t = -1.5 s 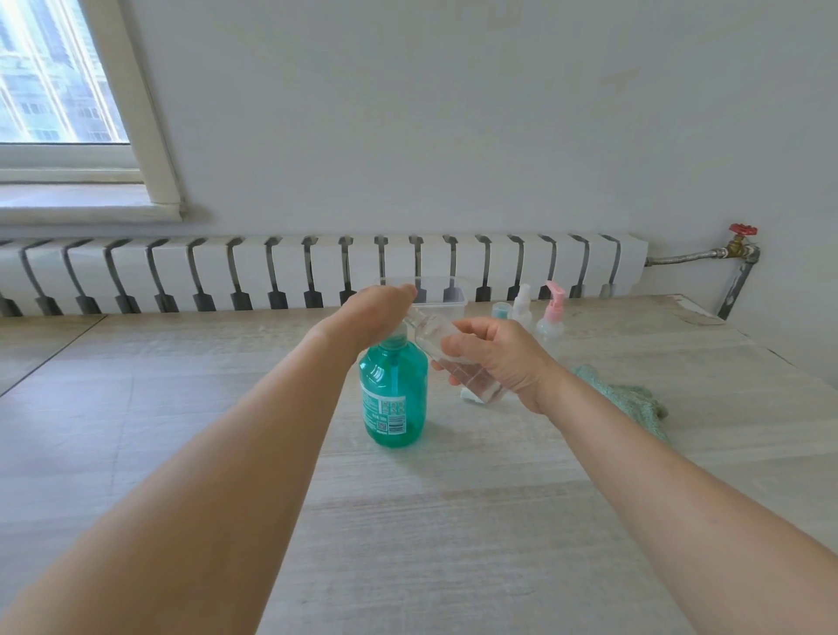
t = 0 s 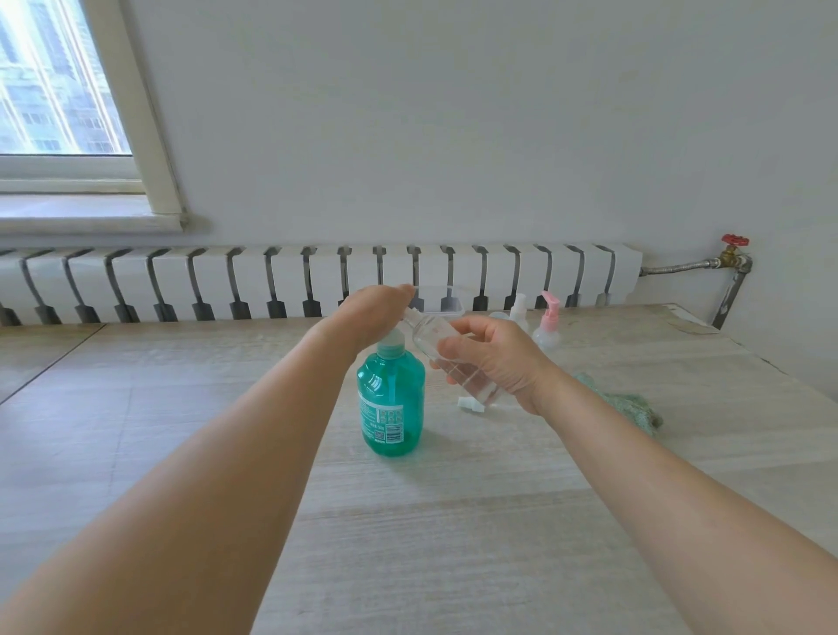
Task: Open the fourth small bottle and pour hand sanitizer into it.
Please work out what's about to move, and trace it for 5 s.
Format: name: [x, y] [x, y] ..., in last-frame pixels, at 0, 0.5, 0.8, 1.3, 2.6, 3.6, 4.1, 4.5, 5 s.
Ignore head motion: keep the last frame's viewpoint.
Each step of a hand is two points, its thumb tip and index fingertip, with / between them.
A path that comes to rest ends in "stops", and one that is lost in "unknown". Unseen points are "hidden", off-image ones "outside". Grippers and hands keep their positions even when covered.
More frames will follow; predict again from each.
left hand: [408, 286]/[395, 303] [404, 321]/[395, 305] [407, 315]/[407, 316] [413, 288]/[397, 301] [411, 289]/[396, 298] [406, 303]/[394, 308] [400, 322]/[398, 308] [393, 338]/[400, 311] unknown

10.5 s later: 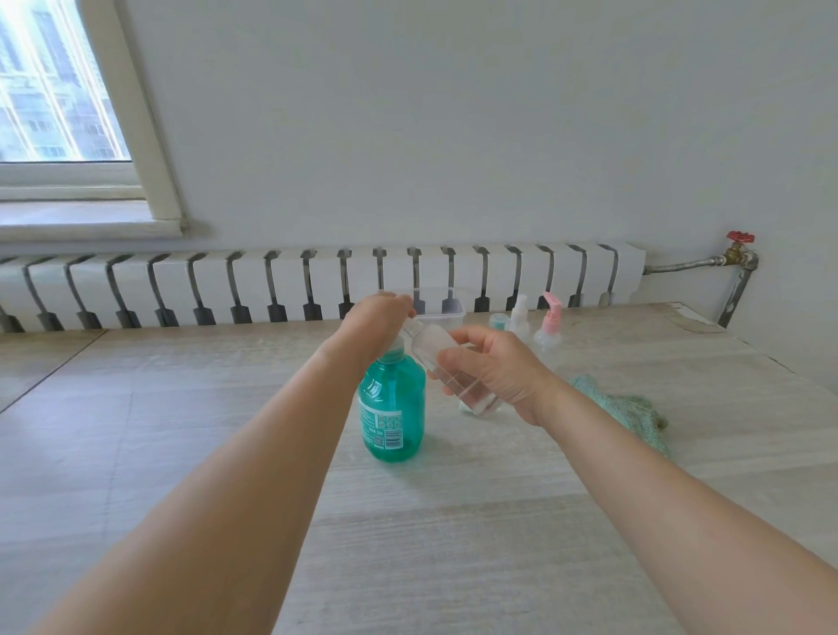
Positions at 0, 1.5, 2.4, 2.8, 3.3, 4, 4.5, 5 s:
small clear plastic bottle: [452, 367] [450, 372] [454, 367] [455, 368] [457, 373] [453, 371] [453, 372] [472, 374]
left hand: [402, 311]/[407, 313] [400, 328]/[408, 317] [408, 288]/[399, 306] [405, 314]/[407, 315] [403, 314]/[406, 318] [404, 322]/[404, 316] [411, 297]/[411, 311] [434, 283]/[417, 317]
right hand: [432, 349]/[432, 342] [433, 358]/[432, 351] [434, 348]/[433, 342] [435, 350]/[433, 346] [436, 357]/[433, 353] [433, 358]/[431, 350] [432, 364]/[435, 349] [448, 363]/[450, 347]

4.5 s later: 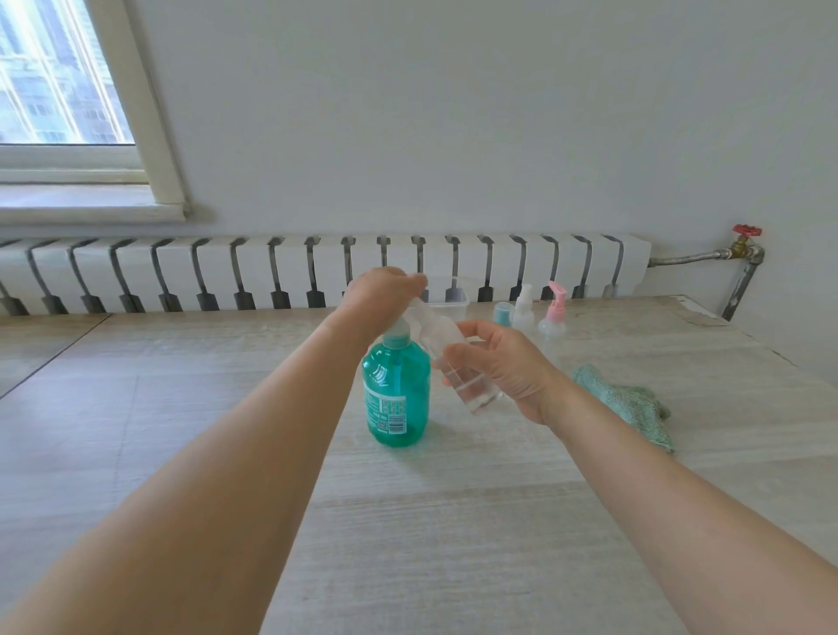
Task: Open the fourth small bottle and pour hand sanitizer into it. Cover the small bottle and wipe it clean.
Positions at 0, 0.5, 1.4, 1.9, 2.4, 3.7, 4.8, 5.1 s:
small clear plastic bottle: [457, 359] [476, 361] [505, 364] [521, 369] [554, 384] [590, 390] [504, 396] [509, 395]
white spray cap with tube: [471, 396] [471, 396] [471, 396] [471, 396] hidden [486, 331] [482, 329] [492, 330]
left hand: [416, 284]/[415, 298] [440, 269]/[421, 304] [438, 270]/[428, 306] [471, 285]/[491, 291] [472, 384]/[472, 367] [456, 352]/[480, 317] [485, 336]/[491, 323] [507, 335]/[504, 318]
right hand: [437, 350]/[439, 335] [452, 349]/[455, 334] [482, 355]/[490, 336] [499, 363]/[495, 343] [534, 374]/[539, 357] [563, 386]/[593, 367] [480, 393]/[494, 371] [484, 391]/[498, 369]

